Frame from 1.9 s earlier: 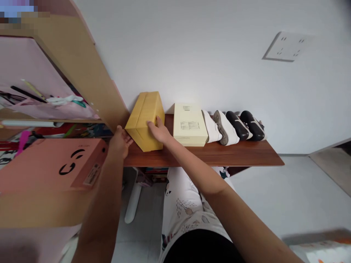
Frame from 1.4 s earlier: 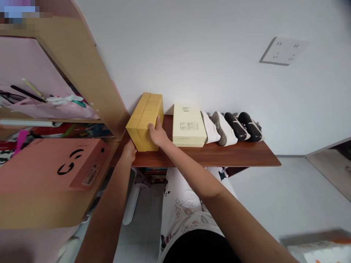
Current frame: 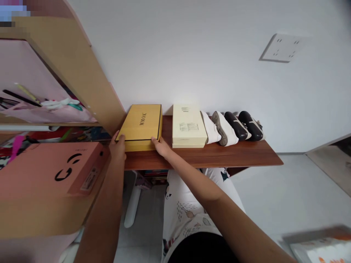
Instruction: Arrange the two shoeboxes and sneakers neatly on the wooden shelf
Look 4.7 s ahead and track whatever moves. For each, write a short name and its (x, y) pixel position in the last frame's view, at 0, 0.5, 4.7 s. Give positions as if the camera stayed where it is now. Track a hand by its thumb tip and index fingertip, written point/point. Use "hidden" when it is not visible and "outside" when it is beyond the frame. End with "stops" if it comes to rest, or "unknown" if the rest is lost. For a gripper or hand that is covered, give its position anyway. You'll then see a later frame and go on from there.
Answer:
left hand: (124, 136)/(120, 132) (119, 139)/(112, 137) (169, 134)/(164, 130)

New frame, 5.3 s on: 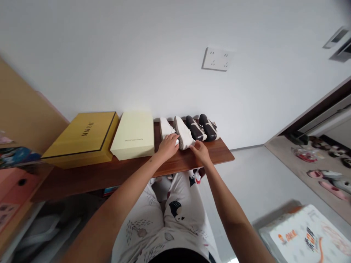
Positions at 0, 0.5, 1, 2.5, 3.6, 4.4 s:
left hand: (177, 145)/(179, 138) (173, 146)/(175, 142) (168, 141)/(167, 136) (165, 145)/(165, 138) (195, 139)/(199, 134) (197, 143)/(200, 136)
right hand: (190, 146)/(195, 141) (185, 148)/(190, 143) (183, 145)/(184, 142) (181, 142)/(180, 136) (211, 142)/(212, 135) (212, 141)/(212, 134)

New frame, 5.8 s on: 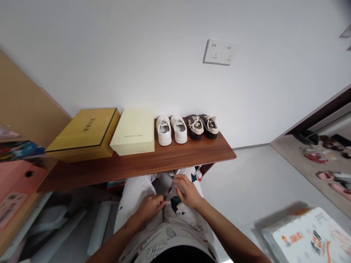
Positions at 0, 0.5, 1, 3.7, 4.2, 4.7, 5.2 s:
left hand: (166, 201)/(161, 208) (128, 142)/(129, 149) unknown
right hand: (177, 189)/(172, 182) (159, 209)/(158, 207) (160, 209)/(158, 208) (219, 129)/(224, 130) (202, 173)/(206, 165) (165, 194)/(162, 188) (165, 195)/(162, 188)

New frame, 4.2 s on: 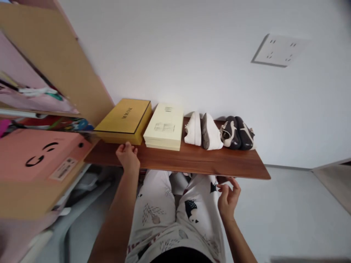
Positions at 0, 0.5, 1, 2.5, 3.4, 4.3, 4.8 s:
right hand: (225, 185)/(231, 178) (180, 194)/(178, 188) (180, 195)/(178, 187) (129, 133)/(147, 135) (133, 127)/(144, 131) (131, 130)/(139, 128) (112, 120)/(128, 119)

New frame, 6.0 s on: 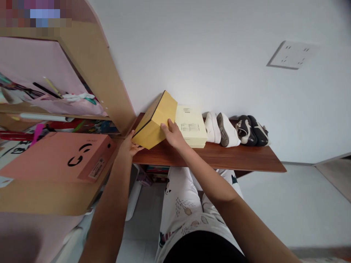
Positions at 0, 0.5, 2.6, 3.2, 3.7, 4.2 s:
yellow shoebox: (155, 121) (147, 120) (150, 121) stops
right hand: (162, 123)/(167, 120) (155, 128)/(159, 130) (206, 133)/(203, 133) unknown

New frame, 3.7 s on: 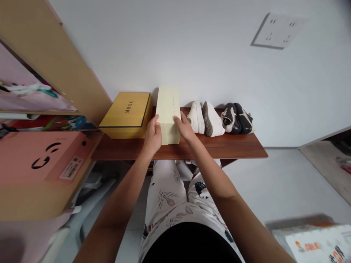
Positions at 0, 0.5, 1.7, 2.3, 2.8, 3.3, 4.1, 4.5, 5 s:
left hand: (159, 122)/(160, 116) (158, 131)/(162, 130) (156, 127)/(153, 124) (156, 128)/(155, 128) (202, 136)/(193, 126) unknown
right hand: (176, 115)/(175, 110) (183, 115)/(186, 109) (182, 126)/(178, 130) (185, 126)/(183, 127) (218, 132)/(221, 130) (215, 131)/(216, 127) (212, 131)/(213, 123) (209, 129)/(209, 122) (207, 131)/(207, 123)

